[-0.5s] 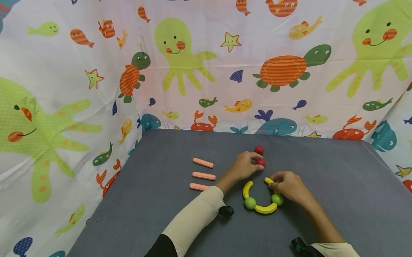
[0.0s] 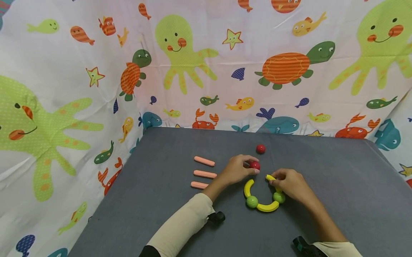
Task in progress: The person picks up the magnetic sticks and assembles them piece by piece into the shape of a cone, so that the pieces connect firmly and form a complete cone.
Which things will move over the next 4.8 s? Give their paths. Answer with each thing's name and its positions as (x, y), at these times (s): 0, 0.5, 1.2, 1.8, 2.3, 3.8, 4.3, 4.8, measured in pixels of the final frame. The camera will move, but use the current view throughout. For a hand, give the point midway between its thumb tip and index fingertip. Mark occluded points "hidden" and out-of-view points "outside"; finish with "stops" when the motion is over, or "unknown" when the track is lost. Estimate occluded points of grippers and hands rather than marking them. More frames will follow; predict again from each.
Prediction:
red magnetic ball: (255, 166) (257, 172) (259, 174) (259, 175) (259, 175) (260, 176) (263, 178) (270, 178)
left hand: (259, 165) (261, 172) (263, 174) (259, 176) (253, 180) (251, 177) (237, 179) (217, 178)
right hand: (271, 180) (271, 178) (268, 178) (268, 179) (268, 179) (263, 175) (263, 178) (268, 176)

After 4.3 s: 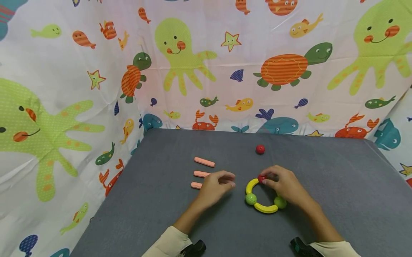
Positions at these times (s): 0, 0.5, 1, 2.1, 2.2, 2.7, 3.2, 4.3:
ring of yellow curved sticks and green balls: (265, 196) (266, 194) (265, 190) (265, 185) (265, 185) (263, 187) (260, 188) (259, 190)
red magnetic ball: (262, 178) (270, 178) (276, 179) (280, 184) (280, 185) (278, 188) (275, 191) (273, 193)
pink magnetic stick: (197, 186) (197, 186) (203, 188) (217, 174) (218, 172) (228, 170) (244, 165) (258, 164)
left hand: (237, 180) (217, 178) (206, 181) (217, 175) (219, 174) (232, 172) (246, 168) (259, 166)
right hand: (262, 178) (267, 176) (272, 178) (278, 183) (278, 183) (277, 188) (274, 191) (272, 192)

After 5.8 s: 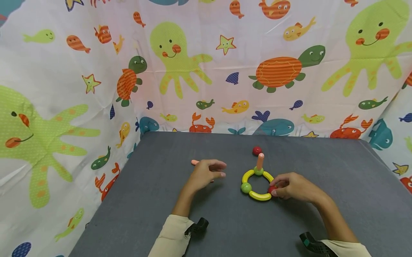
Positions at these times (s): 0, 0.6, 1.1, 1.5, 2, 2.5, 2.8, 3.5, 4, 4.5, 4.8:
red magnetic ball: (272, 190) (274, 188) (274, 187) (272, 188) (269, 191) (265, 193) (264, 194) (261, 196) (261, 197) (261, 197) (258, 199)
pink magnetic stick: (260, 161) (263, 160) (265, 158) (265, 158) (265, 159) (265, 161) (264, 162) (265, 164) (265, 164) (265, 164) (267, 168)
pink magnetic stick: (200, 177) (200, 177) (203, 177) (212, 170) (224, 162) (231, 164) (237, 166) (242, 168) stops
left hand: (227, 169) (208, 176) (202, 177) (212, 172) (226, 167) (236, 170) (240, 172) (245, 171) (243, 174) stops
right hand: (271, 190) (271, 188) (272, 187) (272, 189) (270, 190) (267, 191) (266, 192) (263, 193) (267, 185) (264, 173) (266, 177)

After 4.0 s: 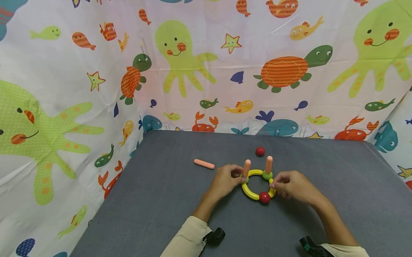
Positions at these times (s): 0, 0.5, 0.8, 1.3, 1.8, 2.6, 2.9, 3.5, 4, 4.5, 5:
red magnetic ball: (265, 198) (264, 197) (261, 200) (254, 198) (243, 192) (240, 182) stops
pink magnetic stick: (269, 165) (269, 165) (271, 168) (273, 172) (272, 178) (267, 182) stops
pink magnetic stick: (247, 168) (246, 168) (247, 168) (249, 164) (254, 161) (262, 162) stops
left hand: (247, 174) (247, 176) (247, 176) (248, 173) (252, 169) (260, 168) (260, 168) (245, 162) (222, 158) (211, 157) (209, 163)
right hand: (271, 186) (268, 174) (270, 178) (272, 182) (269, 189) (265, 195) stops

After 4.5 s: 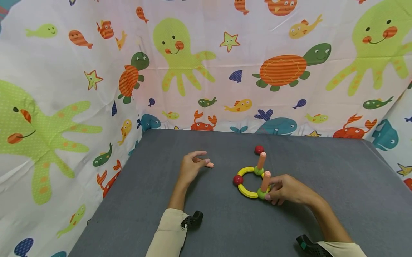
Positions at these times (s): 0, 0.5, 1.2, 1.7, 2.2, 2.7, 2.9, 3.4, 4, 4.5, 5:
pink magnetic stick: (205, 163) (205, 164) (207, 164) (211, 159) (221, 159) (236, 164) (239, 166) stops
left hand: (209, 156) (207, 162) (206, 162) (212, 161) (224, 164) (239, 170) (241, 171) stops
right hand: (264, 193) (264, 193) (264, 193) (264, 193) (264, 193) (263, 192) (263, 193) (263, 193) (269, 180) (266, 158) (261, 150)

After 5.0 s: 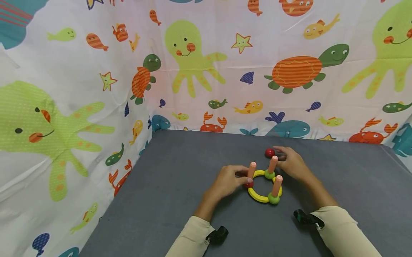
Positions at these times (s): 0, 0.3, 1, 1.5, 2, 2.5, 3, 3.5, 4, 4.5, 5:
red magnetic ball: (270, 153) (269, 153) (273, 158) (280, 163) (284, 160) (283, 153) (275, 155) (271, 157) (266, 161) stops
pink magnetic stick: (272, 164) (272, 164) (272, 164) (272, 164) (272, 164) (272, 164) (272, 164) (269, 168) (267, 170) stops
right hand: (272, 154) (268, 153) (271, 159) (276, 161) (282, 158) (281, 152) (276, 154) (271, 157) (266, 161) (267, 160) (278, 172)

